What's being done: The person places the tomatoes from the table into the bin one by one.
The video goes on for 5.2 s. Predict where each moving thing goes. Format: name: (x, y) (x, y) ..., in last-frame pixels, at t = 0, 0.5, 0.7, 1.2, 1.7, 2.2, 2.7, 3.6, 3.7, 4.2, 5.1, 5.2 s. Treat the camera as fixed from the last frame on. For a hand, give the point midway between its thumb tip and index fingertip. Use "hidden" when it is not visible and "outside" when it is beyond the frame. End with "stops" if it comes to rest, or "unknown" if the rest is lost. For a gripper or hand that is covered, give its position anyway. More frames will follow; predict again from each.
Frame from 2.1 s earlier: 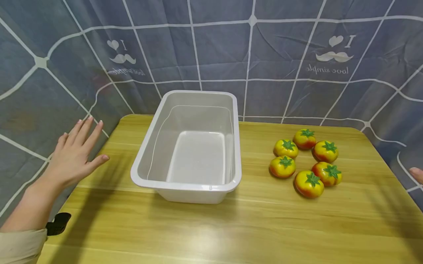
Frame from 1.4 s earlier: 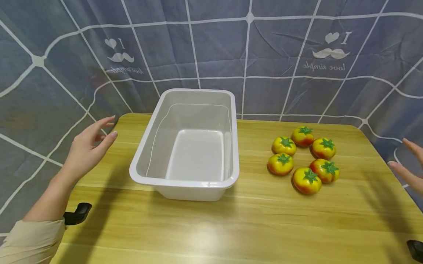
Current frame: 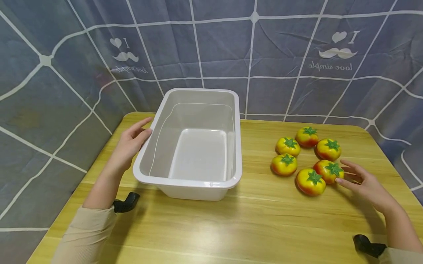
yellow-red tomato: (329, 172) (328, 172) (328, 171) (331, 171) (337, 161) (326, 141) (293, 116) (240, 89) (235, 88) (208, 83) (184, 147) (184, 147)
right hand: (338, 169) (338, 171) (337, 171) (340, 171) (347, 160) (335, 140) (301, 115) (245, 86) (241, 84) (213, 78) (224, 80) (234, 81)

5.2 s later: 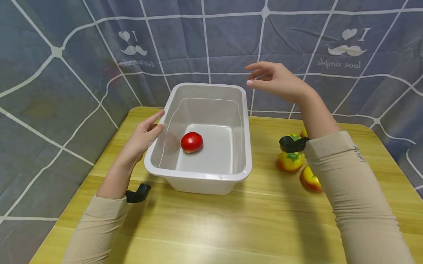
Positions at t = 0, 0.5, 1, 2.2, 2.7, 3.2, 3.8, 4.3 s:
yellow-red tomato: (310, 180) (310, 180) (310, 180) (310, 180) (310, 180) (319, 177) (318, 172) (315, 158)
right hand: (245, 77) (301, 99) (329, 131) (326, 178) (322, 178) (319, 176) (318, 171) (316, 157)

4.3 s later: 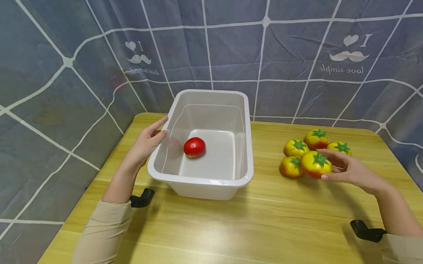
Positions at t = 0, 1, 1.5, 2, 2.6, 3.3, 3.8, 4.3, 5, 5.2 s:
yellow-red tomato: (316, 164) (286, 127) (261, 115) (245, 110) (226, 164) stops
right hand: (318, 163) (287, 126) (262, 113) (247, 109) (243, 112) (264, 114) (290, 127) (299, 145) (304, 158) (304, 160)

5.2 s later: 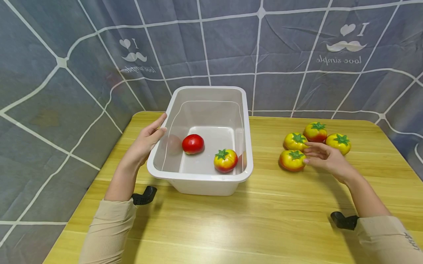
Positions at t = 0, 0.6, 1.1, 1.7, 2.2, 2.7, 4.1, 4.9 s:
yellow-red tomato: (291, 161) (291, 161) (291, 161) (287, 154) (278, 131) (260, 107) (236, 102) (214, 145)
right hand: (303, 153) (300, 156) (296, 159) (292, 150) (283, 129) (264, 105) (241, 100) (273, 100)

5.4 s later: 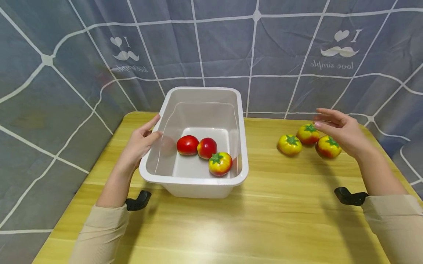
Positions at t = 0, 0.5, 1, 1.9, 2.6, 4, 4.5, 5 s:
yellow-red tomato: (329, 147) (329, 147) (329, 147) (331, 145) (337, 135) (231, 94) (217, 131) (217, 131)
right hand: (314, 119) (341, 137) (338, 145) (335, 145) (340, 138) (236, 93) (235, 98) (262, 101)

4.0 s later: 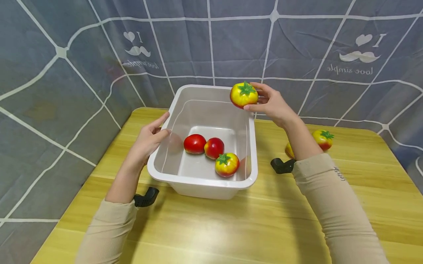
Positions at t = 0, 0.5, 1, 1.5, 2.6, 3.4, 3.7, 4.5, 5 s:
yellow-red tomato: (244, 95) (226, 134) stops
right hand: (247, 94) (246, 99) (273, 104) (304, 113) (330, 135) (325, 138) (324, 137) (323, 137) (327, 130)

